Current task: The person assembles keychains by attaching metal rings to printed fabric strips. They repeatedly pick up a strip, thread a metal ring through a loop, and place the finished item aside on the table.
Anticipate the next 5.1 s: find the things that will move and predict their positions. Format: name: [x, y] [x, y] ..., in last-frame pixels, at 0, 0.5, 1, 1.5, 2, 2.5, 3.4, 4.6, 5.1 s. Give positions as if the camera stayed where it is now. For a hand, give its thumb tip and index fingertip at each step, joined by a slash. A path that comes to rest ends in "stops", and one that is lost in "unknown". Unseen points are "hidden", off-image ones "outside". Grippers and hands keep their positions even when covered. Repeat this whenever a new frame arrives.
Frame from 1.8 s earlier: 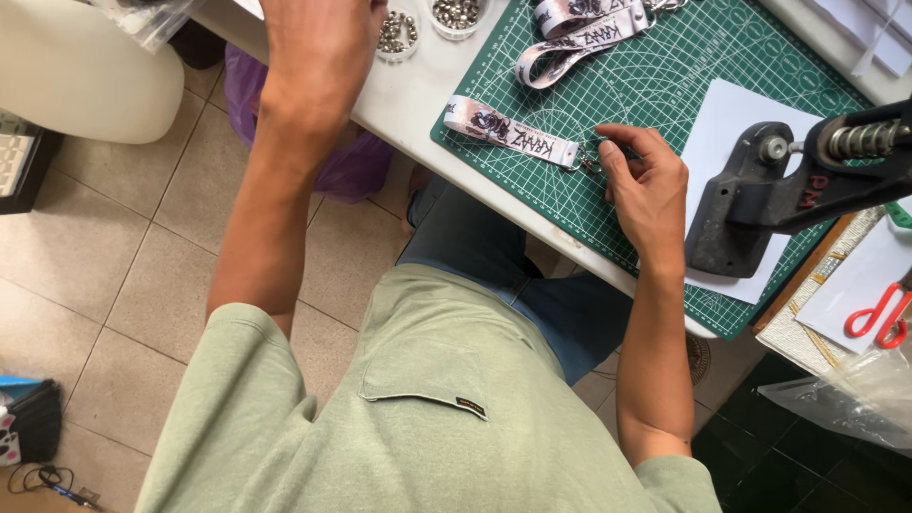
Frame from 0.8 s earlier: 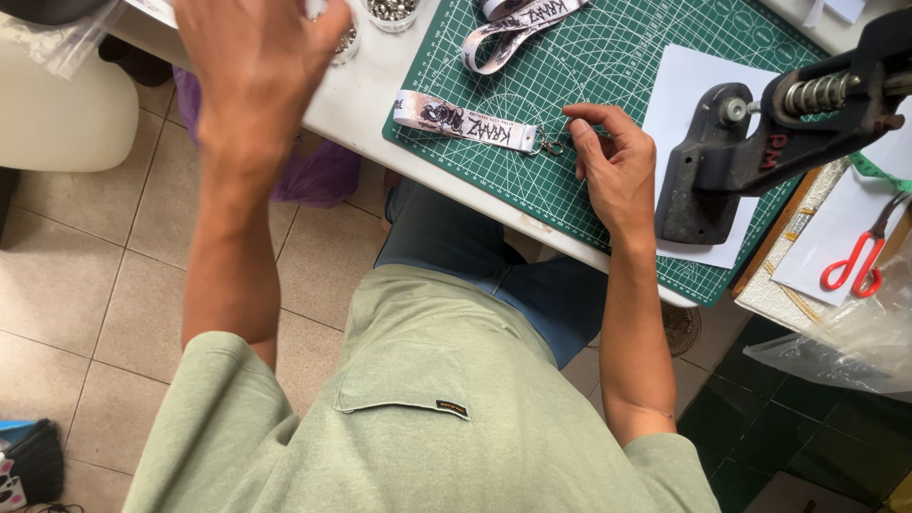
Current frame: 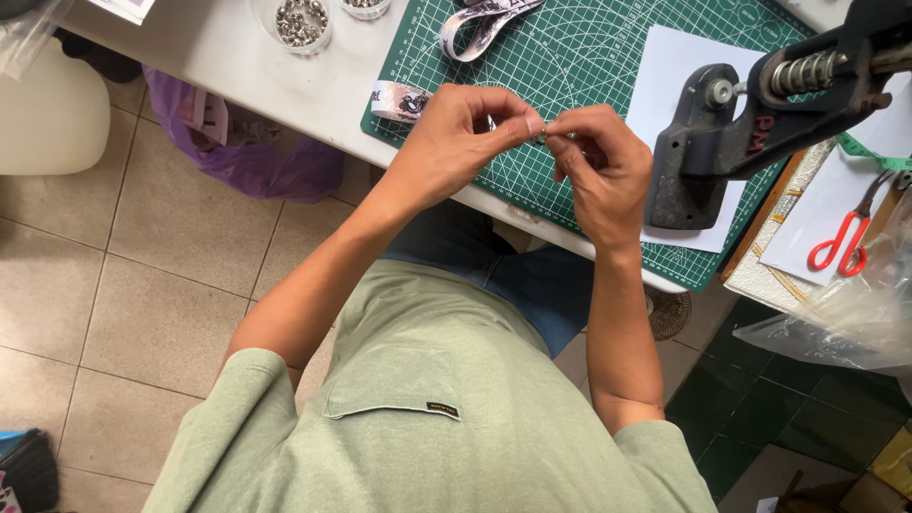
white printed fabric keychain strap with metal clasp: [410, 104] [444, 115] [438, 120] [440, 119] [442, 119] [441, 118] [481, 123] [440, 127] [439, 126]
left hand: [536, 129]/[536, 128] [512, 140]/[511, 112] [514, 140]/[506, 121] [518, 139]/[506, 122] [514, 137]/[500, 127] [513, 140]/[495, 137] [471, 120]/[475, 109] unknown
right hand: [548, 136]/[549, 130] [526, 134]/[527, 127] [516, 140]/[518, 130] [516, 137]/[526, 130] [512, 137]/[518, 121] [514, 138]/[522, 126] [521, 138]/[522, 132] [545, 119]/[538, 110] [545, 118]/[534, 112]

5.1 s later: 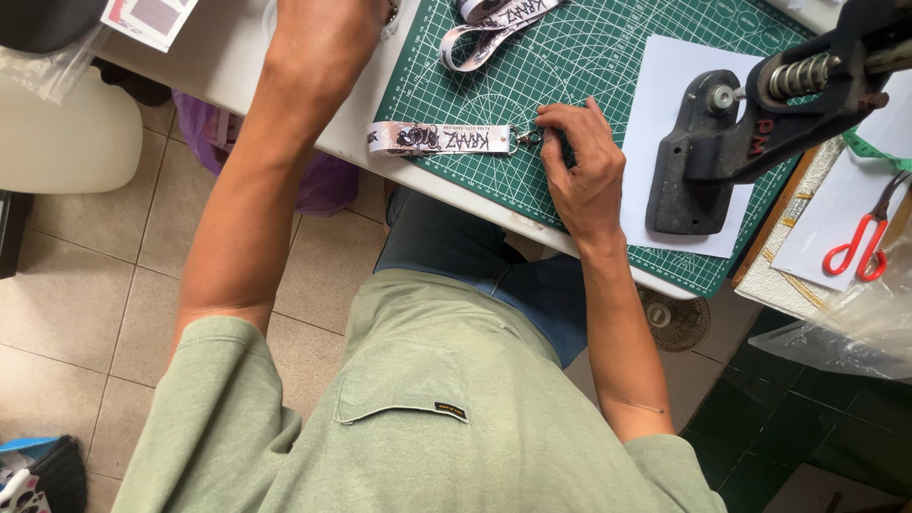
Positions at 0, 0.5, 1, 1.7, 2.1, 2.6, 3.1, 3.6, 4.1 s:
white printed fabric keychain strap with metal clasp: [445, 138] [444, 139] [444, 139] [447, 140] [450, 147] stops
right hand: [550, 128]/[539, 122] [555, 124]/[550, 114] [519, 178]/[517, 167] [539, 153]/[535, 145] [527, 160]/[526, 150] [519, 161]/[522, 151] [516, 158]/[522, 138] stops

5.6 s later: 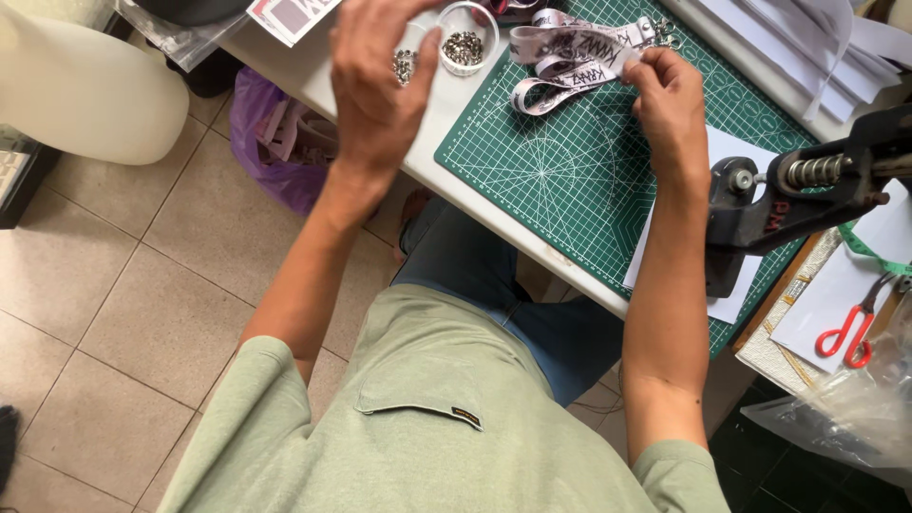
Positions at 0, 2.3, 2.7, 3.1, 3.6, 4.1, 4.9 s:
white printed fabric keychain strap with metal clasp: hidden hidden outside [574, 128] [468, 103] [480, 116] [488, 123]
left hand: [439, 33]/[435, 7] [530, 161]/[525, 156] [541, 165]/[535, 150] [569, 159]/[579, 140] [465, 120]/[480, 123] [506, 146]/[516, 152] [524, 159]/[529, 162]

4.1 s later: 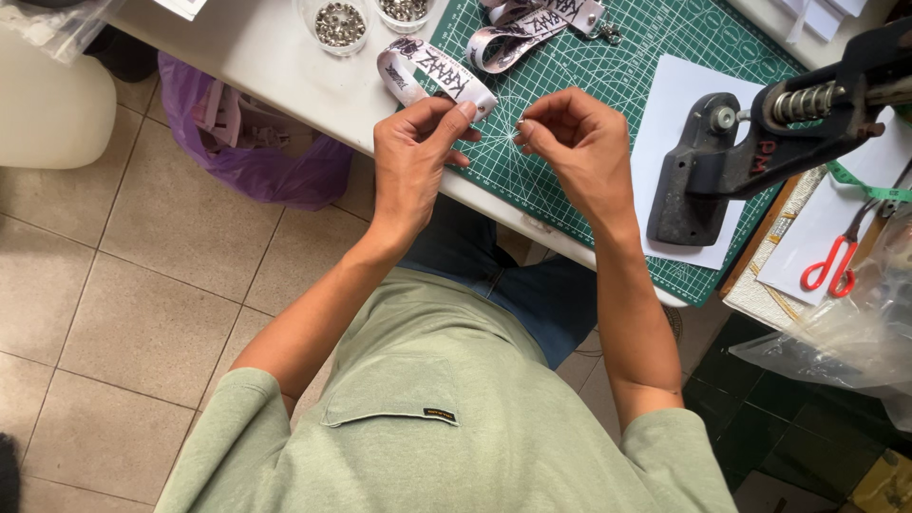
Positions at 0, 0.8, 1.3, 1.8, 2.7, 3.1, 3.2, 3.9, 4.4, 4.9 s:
white printed fabric keychain strap with metal clasp: [436, 76] [445, 82] [459, 80] [462, 80] [462, 75] [486, 76] [492, 66] [482, 137] [472, 136] [472, 136]
left hand: [467, 108]/[479, 113] [489, 120]/[495, 122] [497, 123]/[497, 118] [496, 127]/[492, 121] [490, 130]/[493, 119] [515, 131]/[511, 119] [527, 148]/[516, 131] [444, 44]/[434, 34] unknown
right hand: [524, 124]/[526, 116] [504, 131]/[504, 121] [503, 131]/[503, 102] [504, 132]/[499, 119] [501, 129]/[497, 124] [539, 113]/[543, 98] [556, 98]/[562, 91] [548, 142]/[552, 119] [583, 117]/[582, 102] [589, 114]/[592, 100]

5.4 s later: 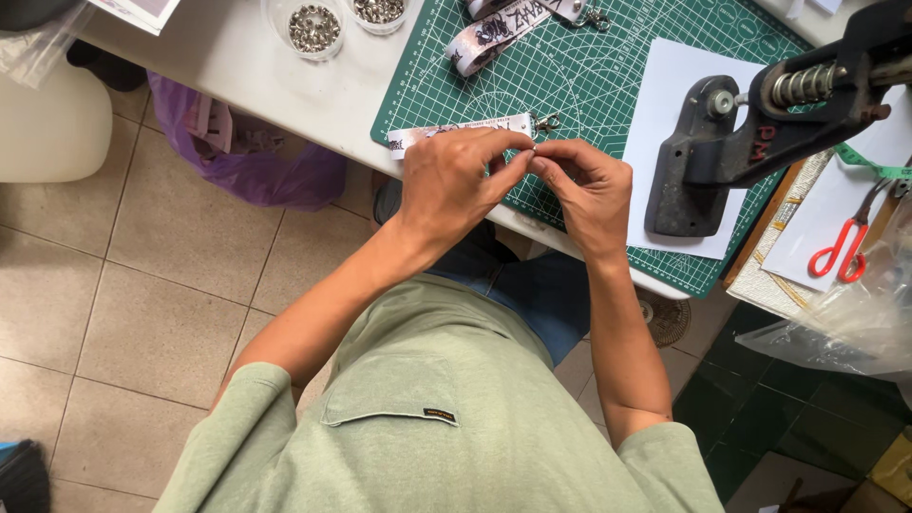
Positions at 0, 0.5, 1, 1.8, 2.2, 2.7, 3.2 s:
left hand: [530, 152]/[527, 145] [533, 159]/[532, 145] [522, 137]/[521, 111] [528, 138]/[519, 125] [528, 136]/[519, 127] [524, 134]/[517, 123] [528, 150]/[523, 126]
right hand: [535, 160]/[536, 145] [541, 149]/[543, 145] [535, 137]/[540, 130] [525, 137]/[540, 108] [527, 135]/[541, 120] [526, 133]/[541, 122] [535, 142]/[539, 132]

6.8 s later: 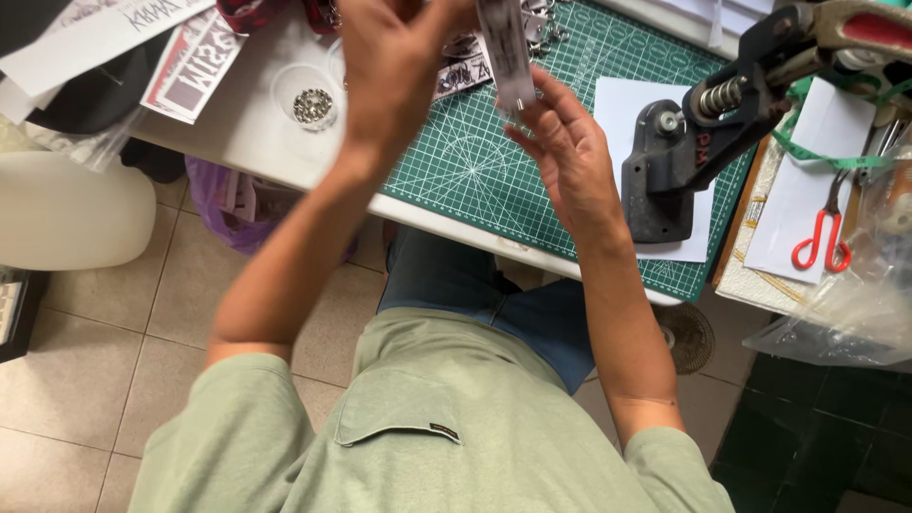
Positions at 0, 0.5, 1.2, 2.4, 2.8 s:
white printed fabric keychain strap with metal clasp: [506, 54] [476, 163] [467, 159] [360, 192] [369, 183]
right hand: [545, 122]/[529, 90] [515, 188]/[502, 172] [510, 187]/[506, 156] [372, 70]/[376, 71] [344, 86]/[347, 79]

